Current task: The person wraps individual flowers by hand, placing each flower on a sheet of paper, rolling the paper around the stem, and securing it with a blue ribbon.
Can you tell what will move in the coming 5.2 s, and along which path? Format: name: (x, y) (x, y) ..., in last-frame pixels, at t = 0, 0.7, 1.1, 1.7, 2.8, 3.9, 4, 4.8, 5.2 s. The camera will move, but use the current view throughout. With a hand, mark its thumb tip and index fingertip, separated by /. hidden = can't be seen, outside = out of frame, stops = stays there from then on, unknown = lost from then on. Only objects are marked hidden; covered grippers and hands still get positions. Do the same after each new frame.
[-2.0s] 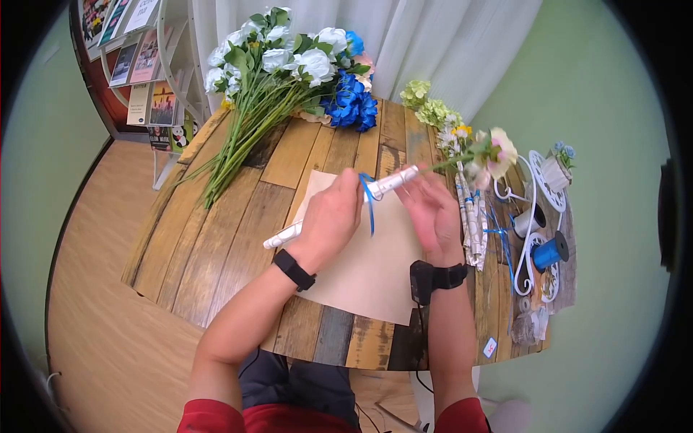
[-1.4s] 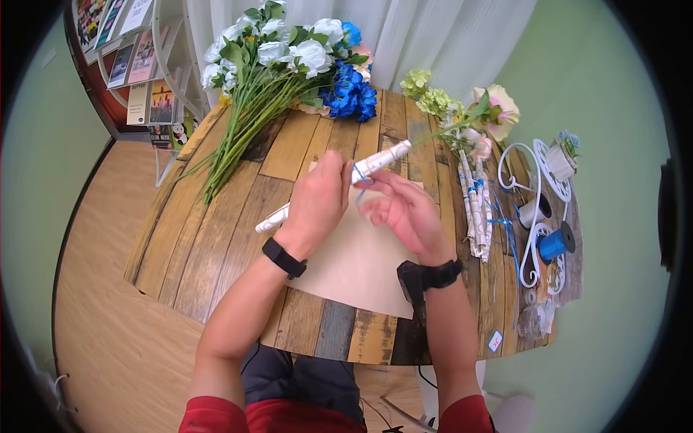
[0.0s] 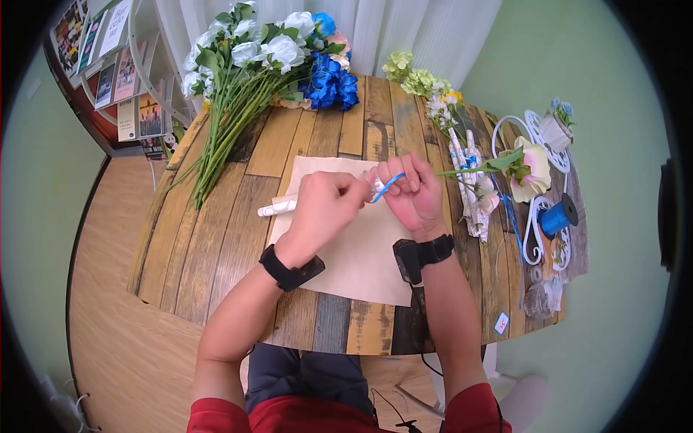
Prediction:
pink flower wrapped in patterned paper: (388, 185) (390, 179) (387, 161) (387, 159) (378, 213) (380, 213) (382, 210) (385, 206) (380, 204)
short blue ribbon: (384, 188) (368, 187) (362, 166) (373, 167) (370, 183) (365, 192) stops
left hand: (369, 186)/(361, 197) (362, 185)/(361, 172) (354, 169)/(353, 156) (349, 166)/(348, 153) (360, 196)/(360, 186) (352, 196)/(354, 187) (353, 194)/(354, 187) (366, 187)/(358, 191) (356, 197)/(345, 199)
right hand: (416, 150)/(418, 185) (394, 185)/(408, 167) (390, 167)/(384, 144) (366, 181)/(359, 189) (376, 176)/(369, 181) (365, 186)/(363, 190) (367, 184)/(364, 187) (373, 176)/(371, 180) (375, 174)/(370, 178)

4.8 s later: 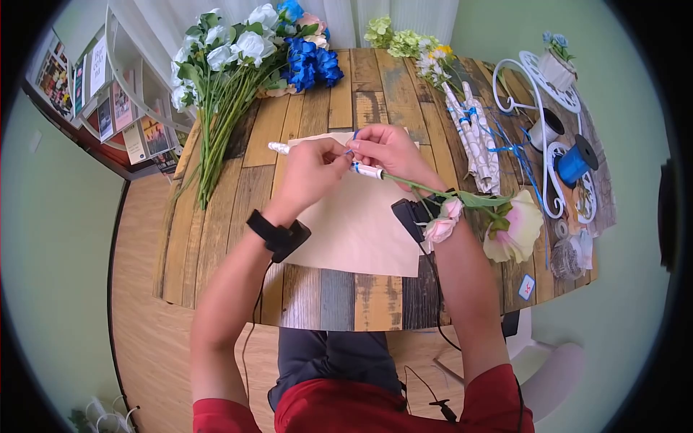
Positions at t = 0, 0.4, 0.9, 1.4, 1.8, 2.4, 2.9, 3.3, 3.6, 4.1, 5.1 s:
pink flower wrapped in patterned paper: (370, 172) (367, 171) (372, 162) (393, 135) (411, 123) hidden (650, 221) (471, 101) (445, 96) (485, 188) (485, 188)
short blue ribbon: (354, 159) (352, 160) (355, 159) (367, 135) (366, 118) (416, 90) (477, 101) (476, 111) (473, 114) hidden hidden
bunch of paper-wrapped flowers: (468, 119) (468, 119) (468, 119) (468, 119) (468, 119) (468, 119) (468, 119) (468, 119) (468, 119) (468, 119) (483, 99)
left hand: (347, 157)/(341, 162) (339, 168)/(330, 172) (338, 171)/(331, 170) (350, 145)/(350, 137) (346, 124)/(355, 114) (412, 112)/(407, 108) (426, 192)/(424, 183) (277, 164)/(289, 158) (273, 170)/(286, 165) (266, 169)/(279, 161) (267, 168)/(280, 161)
right hand: (352, 144)/(353, 149) (356, 141)/(354, 146) (370, 136)/(364, 141) (393, 112)/(382, 115) (402, 89)/(389, 88) (431, 101)/(403, 88) (469, 100)/(457, 114) (478, 123)/(480, 133) (477, 132)/(483, 135) (466, 134)/(490, 147) (490, 149)/(491, 145)

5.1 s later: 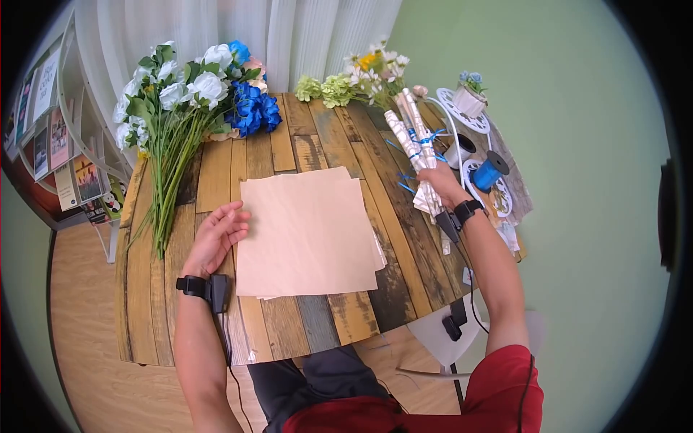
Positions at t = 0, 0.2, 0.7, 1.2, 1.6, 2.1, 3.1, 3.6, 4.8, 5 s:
bunch of paper-wrapped flowers: (414, 137) (426, 140) (411, 161) (399, 161) stops
left hand: (232, 211)/(241, 204) (233, 211)/(241, 204) (234, 212)/(243, 204) (234, 212)/(242, 204) (233, 213)/(241, 204) (236, 213)/(243, 204) (217, 212)/(228, 208) (244, 242)/(243, 229) stops
right hand: (418, 176)/(418, 172) (426, 178)/(425, 171) (415, 190)/(422, 187) (433, 225)/(446, 220) (437, 220)/(443, 214) (423, 221)/(434, 213) (351, 213)/(359, 211) (344, 199)/(347, 215) (352, 199)/(357, 208) (352, 199)/(358, 207)

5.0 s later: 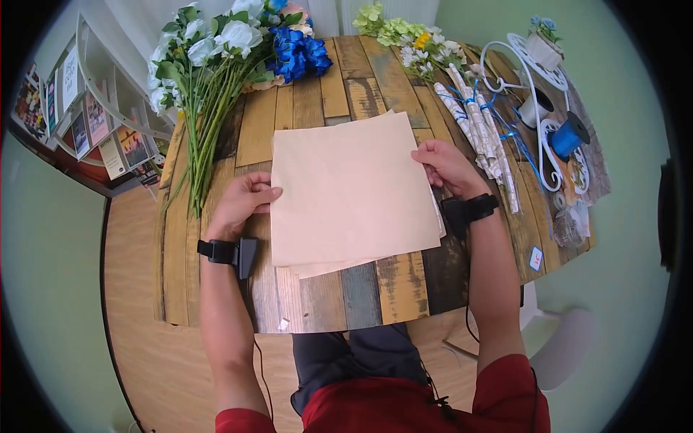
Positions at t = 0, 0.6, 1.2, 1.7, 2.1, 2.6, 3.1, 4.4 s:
left hand: (281, 193)/(280, 180) (278, 191)/(276, 173) (277, 190)/(276, 171) (209, 164)/(197, 160) (218, 175)/(211, 174) (222, 163)/(223, 168) (203, 177)/(193, 172) (192, 158)/(195, 157)

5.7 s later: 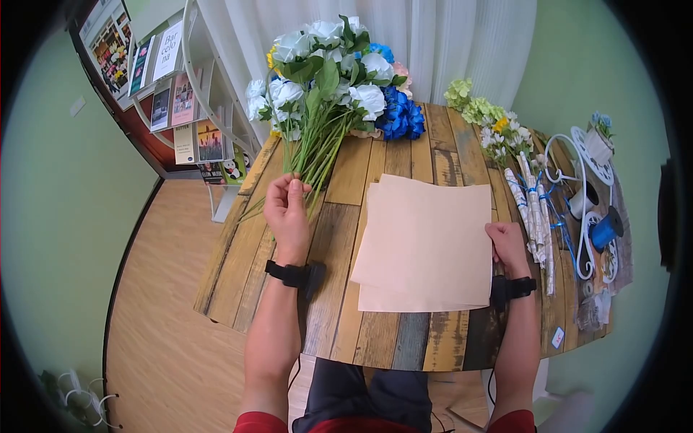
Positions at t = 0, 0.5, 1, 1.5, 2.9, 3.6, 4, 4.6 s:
beige sheet with patterned reverse: (424, 241) (424, 233) (425, 237) (423, 236) (405, 232) (405, 226) (401, 226) (405, 218)
yellow sunflower: (288, 130) (390, 150) (482, 212) (463, 220) (444, 233) (442, 236) (439, 234) (445, 226)
left hand: (296, 179)/(297, 175) (352, 200)/(352, 200) (423, 249)/(418, 255) (432, 275)/(420, 268) (397, 264)/(378, 262) (410, 280)/(400, 269) (395, 272)/(387, 268) (385, 255)/(373, 250)
right hand: (486, 225)/(484, 240) (488, 222)/(485, 227) (483, 232)/(481, 238) (476, 236)/(468, 238) (451, 242)/(444, 234) (443, 240)/(446, 234) (447, 235)/(446, 228) (466, 209)/(464, 202)

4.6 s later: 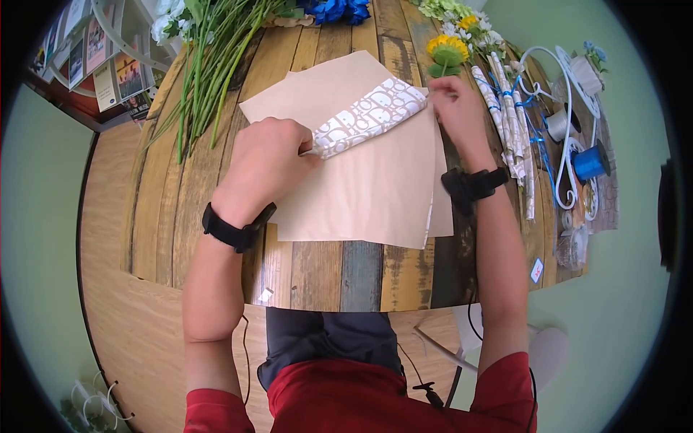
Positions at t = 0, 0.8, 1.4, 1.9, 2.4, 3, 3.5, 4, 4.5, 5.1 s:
beige sheet with patterned reverse: (341, 108) (348, 109) (347, 108) (352, 112) (353, 113) (354, 113) (372, 109) (414, 158) (394, 166) (390, 127)
yellow sunflower: (397, 119) (400, 121) (397, 124) (400, 127) (398, 131) (396, 133) (398, 130) (403, 128) (410, 117) (414, 102)
left hand: (314, 158)/(298, 154) (315, 158)/(302, 153) (301, 171)/(289, 157) (304, 156)/(296, 142) (302, 157)/(292, 140) (277, 108)/(266, 98) (291, 111)/(292, 110) (344, 208)/(349, 209) (343, 158)/(350, 151) (300, 124)/(300, 97)
right hand: (426, 101)/(423, 93) (426, 100)/(426, 94) (433, 99)/(431, 95) (434, 100)/(434, 97) (435, 101)/(433, 98) (433, 103)/(430, 99) (434, 101)/(430, 98) (446, 97)/(433, 93) (438, 105)/(430, 95) (444, 100)/(438, 91)

